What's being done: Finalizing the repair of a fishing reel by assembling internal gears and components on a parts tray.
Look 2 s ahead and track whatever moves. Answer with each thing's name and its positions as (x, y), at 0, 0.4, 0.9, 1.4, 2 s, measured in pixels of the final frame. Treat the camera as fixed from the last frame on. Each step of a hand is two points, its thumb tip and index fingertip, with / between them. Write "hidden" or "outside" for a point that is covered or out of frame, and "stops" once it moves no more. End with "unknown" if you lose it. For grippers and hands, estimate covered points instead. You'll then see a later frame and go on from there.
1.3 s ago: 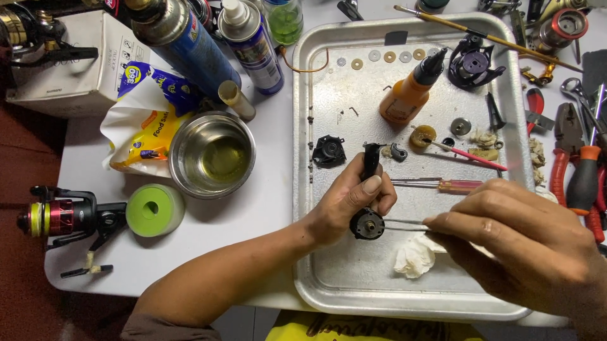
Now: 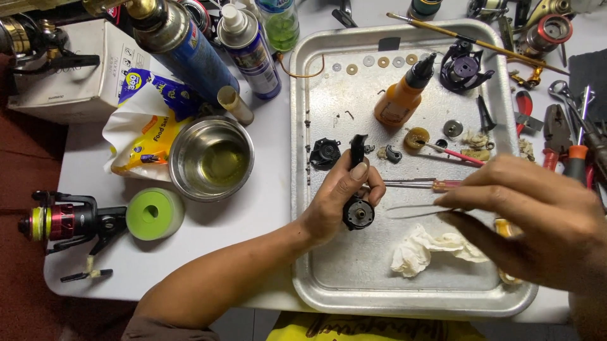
black fishing reel body: (358, 201) (351, 201) (368, 218) (363, 200) (365, 185)
metal tweezers: (419, 211) (400, 221) (401, 215) stops
crumpled white tissue: (425, 248) (425, 248) (419, 233) (387, 187) (395, 161)
left hand: (365, 170)/(371, 179) (366, 184)/(359, 177) (392, 205)/(408, 186) (385, 177)/(382, 157) (381, 164)/(377, 153)
right hand: (439, 219)/(438, 199) (421, 221)/(409, 204) (443, 224)/(445, 210) (398, 179)/(392, 168) (403, 156)/(391, 155)

